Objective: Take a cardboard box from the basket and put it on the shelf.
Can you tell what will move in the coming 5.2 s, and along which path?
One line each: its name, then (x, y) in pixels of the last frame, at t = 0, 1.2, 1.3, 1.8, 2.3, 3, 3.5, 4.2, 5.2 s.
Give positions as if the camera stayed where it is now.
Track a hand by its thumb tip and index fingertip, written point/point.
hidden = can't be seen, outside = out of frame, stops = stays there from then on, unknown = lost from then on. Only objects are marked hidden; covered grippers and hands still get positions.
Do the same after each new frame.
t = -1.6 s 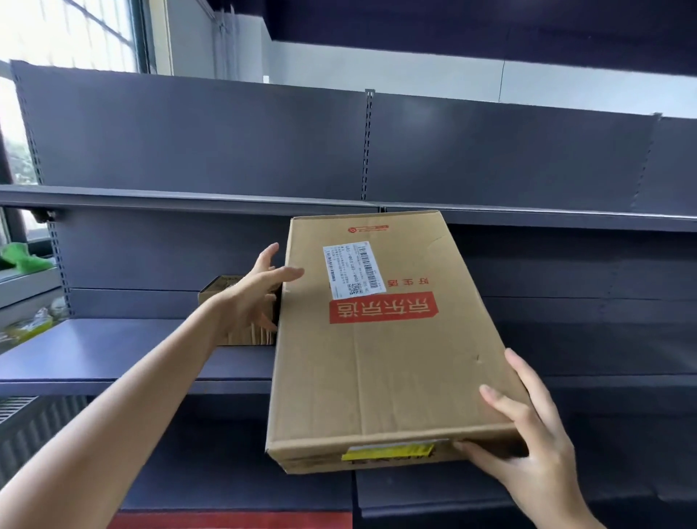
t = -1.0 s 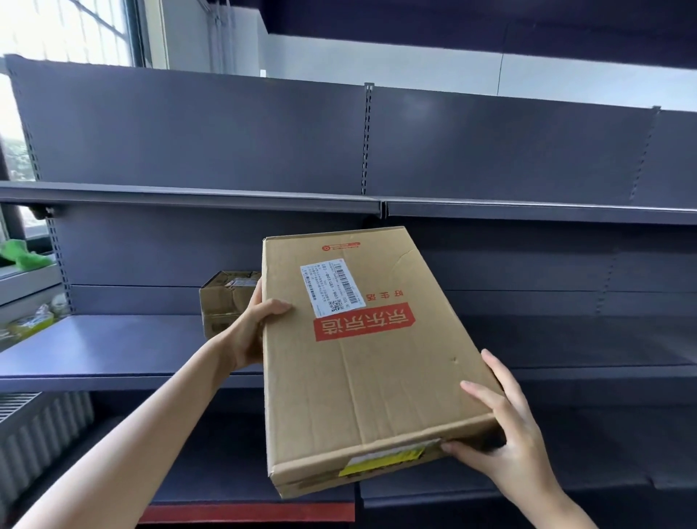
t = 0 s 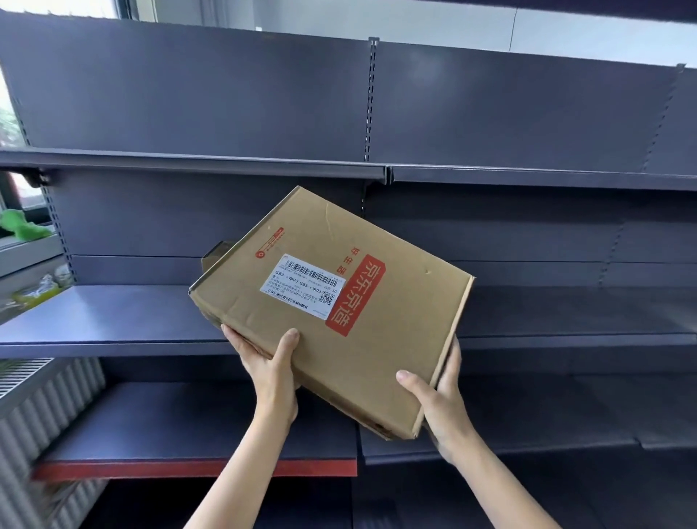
flat cardboard box with red logo: (335, 311) (335, 314) (337, 312) (338, 302) (347, 289) (351, 288) (347, 287) (360, 281) (359, 271)
left hand: (292, 327)/(224, 317) (293, 353)/(229, 341) (297, 351)/(229, 337) (310, 347)/(236, 326) (323, 347)/(247, 320) (336, 346)/(257, 318) (333, 351)/(257, 324) (323, 344)/(259, 304) (263, 271)/(258, 245)
right hand: (395, 374)/(442, 325) (386, 384)/(440, 332) (386, 385)/(441, 333) (405, 383)/(435, 343) (389, 395)/(436, 337) (409, 369)/(429, 349) (410, 368)/(430, 348) (419, 374)/(428, 356) (425, 346)/(441, 324)

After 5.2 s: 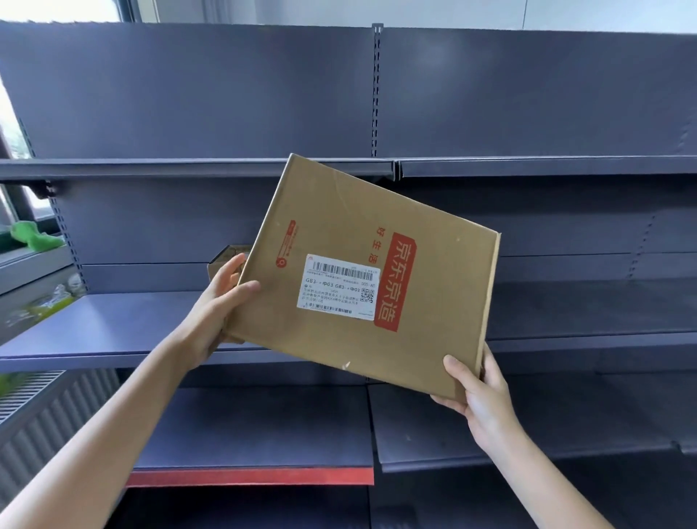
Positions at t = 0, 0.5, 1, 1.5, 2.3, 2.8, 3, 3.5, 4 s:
flat cardboard box with red logo: (367, 278) (357, 288) (358, 338) (361, 334) (373, 287) (376, 283) stops
left hand: (261, 284)/(258, 253) (260, 330)/(257, 291) (272, 366)/(277, 339) (277, 355)/(281, 333) (309, 303)/(305, 284) (319, 293)/(311, 281) (322, 288)/(311, 280) (322, 284)/(309, 278) (332, 283)/(307, 281)
right hand: (443, 358)/(459, 332) (442, 347)/(461, 311) (441, 374)/(447, 350) (436, 357)/(447, 342) (427, 307)/(442, 291) (424, 291)/(432, 280) (424, 287)/(431, 279) (421, 283)/(430, 277) (427, 290)/(450, 277)

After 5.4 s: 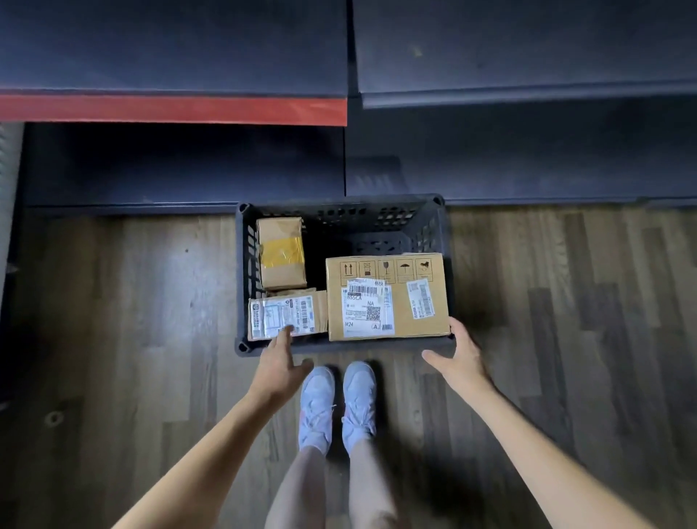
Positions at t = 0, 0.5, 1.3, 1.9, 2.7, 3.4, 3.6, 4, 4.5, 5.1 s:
PICO cardboard box: (387, 297) (387, 297) (391, 290) (431, 209) hidden hidden hidden hidden hidden hidden
left hand: (309, 360)/(290, 325) (351, 322)/(327, 300) (357, 310)/(340, 295) (325, 272)/(279, 211) unknown
right hand: (424, 354)/(441, 318) (421, 316)/(451, 287) (417, 315)/(445, 294) (495, 276)/(587, 201) unknown

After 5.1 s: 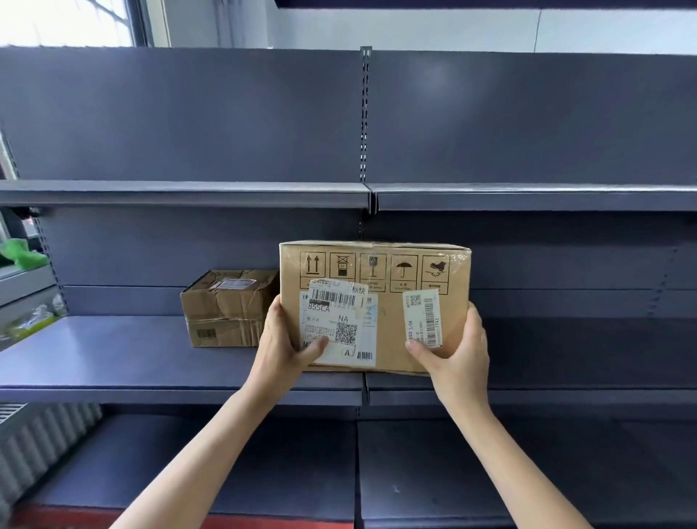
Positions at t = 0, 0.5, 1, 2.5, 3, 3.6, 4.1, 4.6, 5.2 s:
PICO cardboard box: (374, 308) (370, 302) (346, 296) (332, 285) (332, 285) (333, 286) (345, 292) (344, 286) (351, 282)
left hand: (324, 340)/(296, 295) (320, 330)/(298, 297) (300, 319)/(284, 288) (353, 310)/(312, 269) (344, 308)/(329, 264) (344, 308)/(333, 267) (304, 304)/(298, 260) (276, 291)/(276, 255) (283, 285)/(282, 250)
right hand: (406, 341)/(455, 299) (395, 335)/(446, 298) (364, 328)/(415, 299) (316, 343)/(355, 312) (322, 354)/(353, 315) (322, 354)/(353, 315) (344, 349)/(373, 310) (393, 311)/(423, 275) (404, 282)/(422, 247)

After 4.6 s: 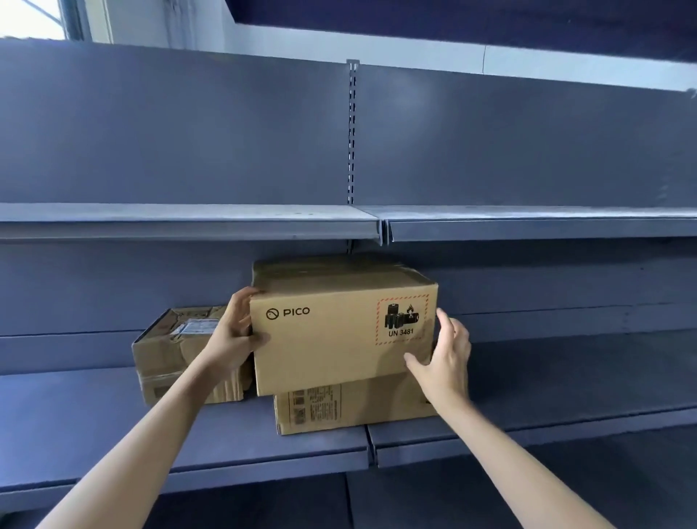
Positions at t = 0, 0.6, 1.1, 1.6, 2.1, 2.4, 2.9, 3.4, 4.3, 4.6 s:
PICO cardboard box: (344, 327) (349, 323) (359, 317) (359, 315) (371, 310) stops
left hand: (263, 340)/(263, 296) (270, 330)/(267, 287) (283, 323)/(283, 284) (287, 323)/(277, 280) (279, 492)/(262, 444) outside outside outside outside outside
right hand: (406, 356)/(438, 312) (411, 318)/(428, 278) (422, 314)/(439, 278) (420, 323)/(444, 277) (448, 469)/(466, 421) outside outside outside outside outside

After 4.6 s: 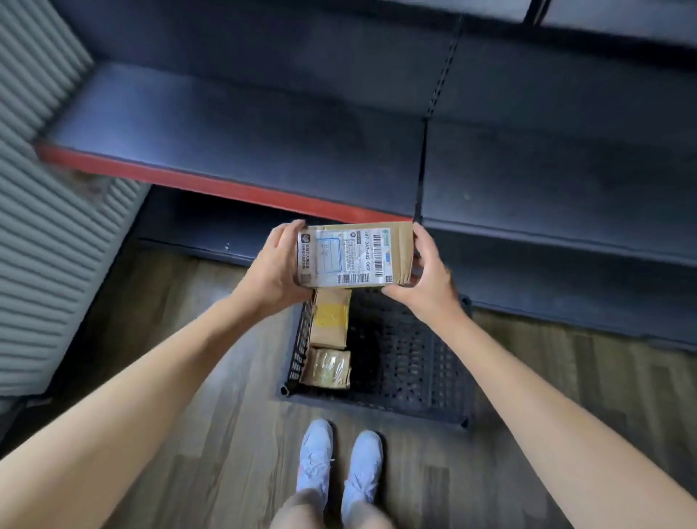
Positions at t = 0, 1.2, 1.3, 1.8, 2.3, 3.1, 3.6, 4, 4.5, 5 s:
small cardboard box with white and blue label: (355, 255) hidden hidden hidden outside outside outside outside outside outside

